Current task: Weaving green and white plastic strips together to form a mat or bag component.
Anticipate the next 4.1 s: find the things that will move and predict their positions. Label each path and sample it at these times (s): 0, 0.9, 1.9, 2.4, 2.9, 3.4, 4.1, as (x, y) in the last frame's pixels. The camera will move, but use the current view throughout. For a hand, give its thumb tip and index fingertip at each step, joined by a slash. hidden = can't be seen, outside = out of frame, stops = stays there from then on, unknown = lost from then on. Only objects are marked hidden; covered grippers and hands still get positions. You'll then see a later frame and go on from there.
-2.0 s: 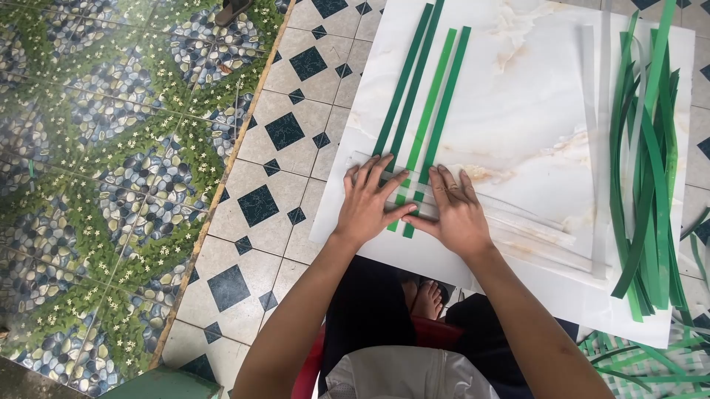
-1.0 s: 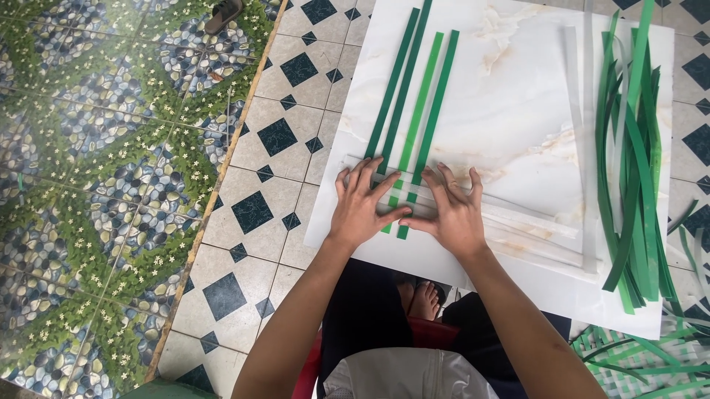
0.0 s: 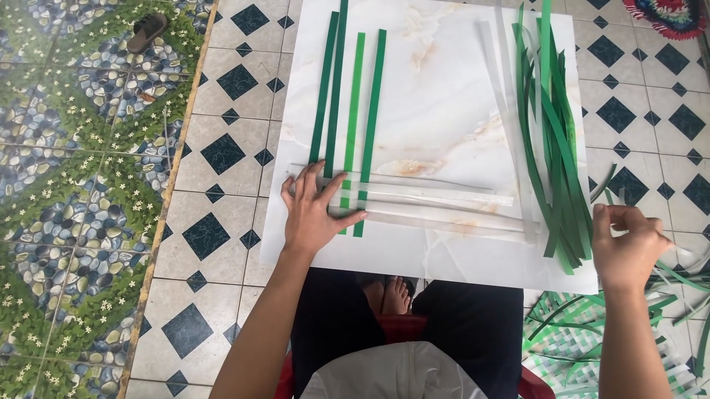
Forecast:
long green plastic strip: hidden hidden hidden (554, 161) (568, 242) (553, 208) (403, 144)
right hand: (601, 208)/(604, 216) (523, 197)/(528, 208) (566, 177)/(571, 183) (554, 202)/(560, 206) (581, 305)/(574, 313) (546, 332)/(541, 324) (393, 203)/(400, 201)

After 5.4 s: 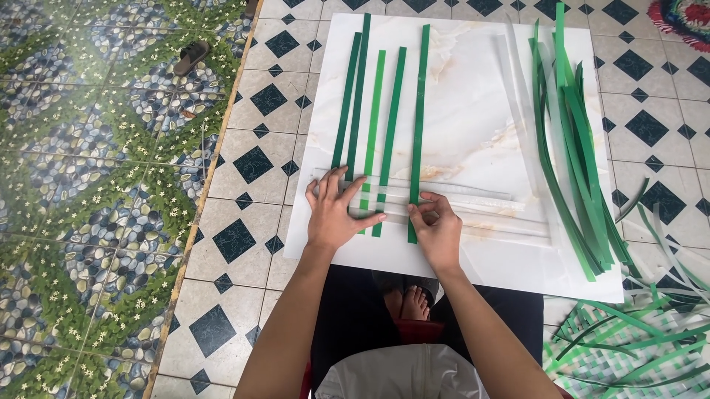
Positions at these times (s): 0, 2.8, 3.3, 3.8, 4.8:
long green plastic strip: (418, 134) hidden hidden (520, 355) (508, 324)
left hand: (386, 217)/(366, 180) (384, 213)/(366, 179) (377, 213)/(365, 180) (434, 270)/(450, 281) (391, 220)/(392, 211)

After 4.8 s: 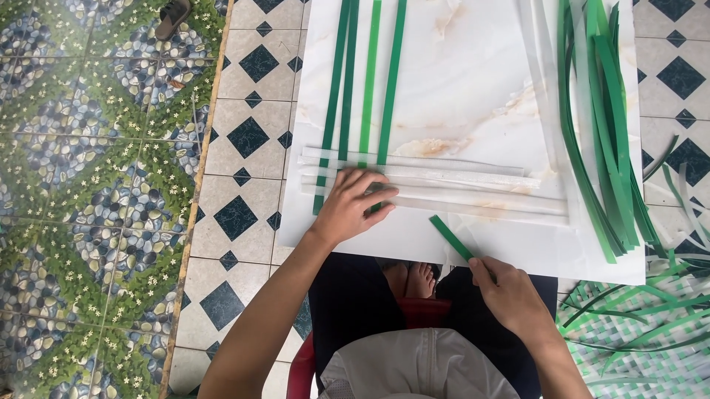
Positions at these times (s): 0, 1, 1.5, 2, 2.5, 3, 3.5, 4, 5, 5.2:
long green plastic strip: (521, 314) (522, 312) (518, 300) (526, 299) (527, 298) (514, 296) (506, 284) (495, 289) (474, 268) (469, 263)
right hand: (473, 260)/(476, 290) (478, 248)/(480, 265) (479, 242)/(482, 263) (482, 238)/(485, 275) (483, 232)/(485, 271) (479, 236)/(483, 255) (482, 234)/(490, 234) (479, 230)/(479, 226) (459, 229)/(455, 222) (440, 246)/(452, 215)

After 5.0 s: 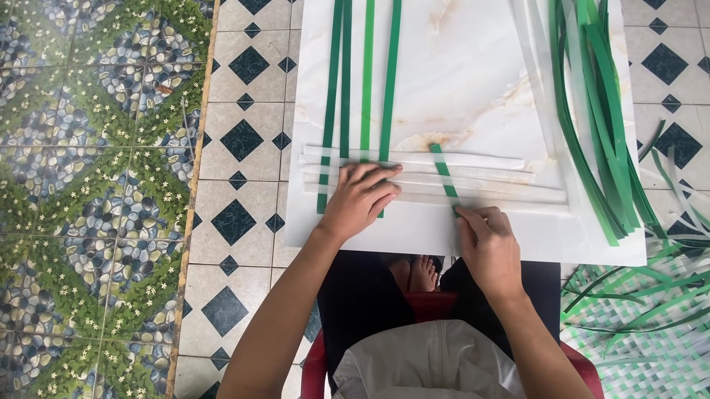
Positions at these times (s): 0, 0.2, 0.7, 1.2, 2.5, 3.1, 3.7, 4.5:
long green plastic strip: (481, 258) (477, 253) (461, 222) (446, 182) (435, 132) (437, 111) (428, 105) (446, 101)
right hand: (465, 221)/(460, 213) (448, 239)/(458, 207) (441, 267)/(452, 217) (438, 258)/(455, 211) (421, 278)/(423, 241) (437, 254)/(446, 230) (437, 239)/(432, 227) (454, 236)/(452, 223)

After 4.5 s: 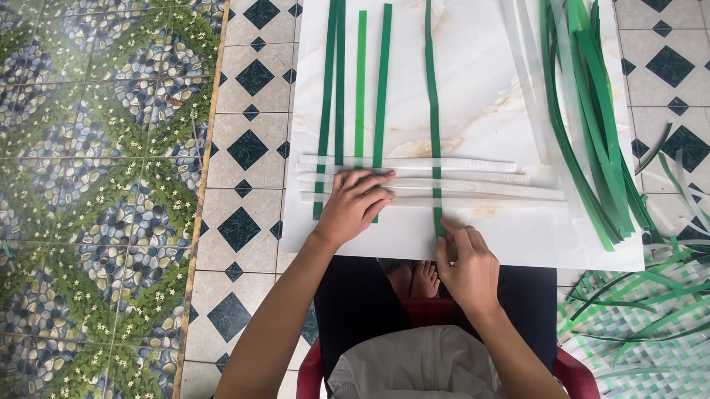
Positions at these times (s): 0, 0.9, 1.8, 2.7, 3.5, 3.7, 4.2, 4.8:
long green plastic strip: (434, 109) (411, 107) (414, 100) (400, 100) stops
left hand: (389, 198)/(388, 200) (390, 198)/(388, 200) (389, 196)/(392, 193) (387, 197)/(394, 186) (373, 188)/(376, 164) (364, 187)/(373, 160) (372, 192)/(378, 164) (373, 197)/(383, 167)
right hand: (445, 240)/(442, 227) (425, 239)/(416, 233) (404, 223)/(397, 220) (387, 221)/(400, 134) (383, 215)/(393, 142) stops

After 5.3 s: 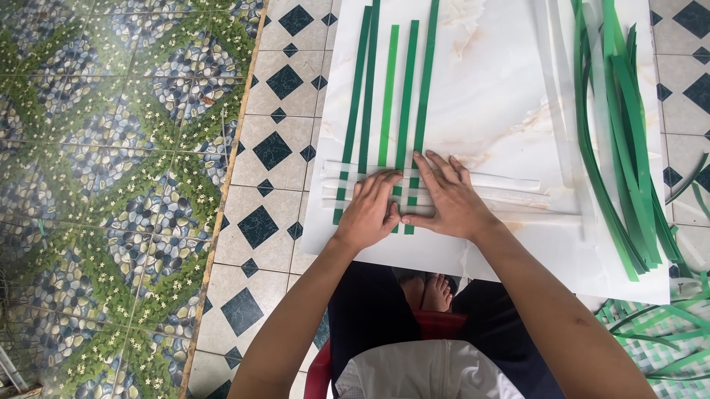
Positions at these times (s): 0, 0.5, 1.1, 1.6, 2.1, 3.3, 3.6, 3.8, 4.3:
left hand: (393, 207)/(402, 176) (393, 201)/(403, 177) (393, 199)/(388, 168) (394, 198)/(390, 169) (360, 194)/(370, 173) (378, 228)/(362, 200) stops
right hand: (400, 222)/(413, 153) (399, 221)/(415, 147) (403, 217)/(420, 163) (404, 217)/(420, 170) (400, 231)/(416, 169) (400, 237)/(415, 166) (399, 234)/(415, 167) (399, 230)/(416, 168) (400, 232)/(418, 181)

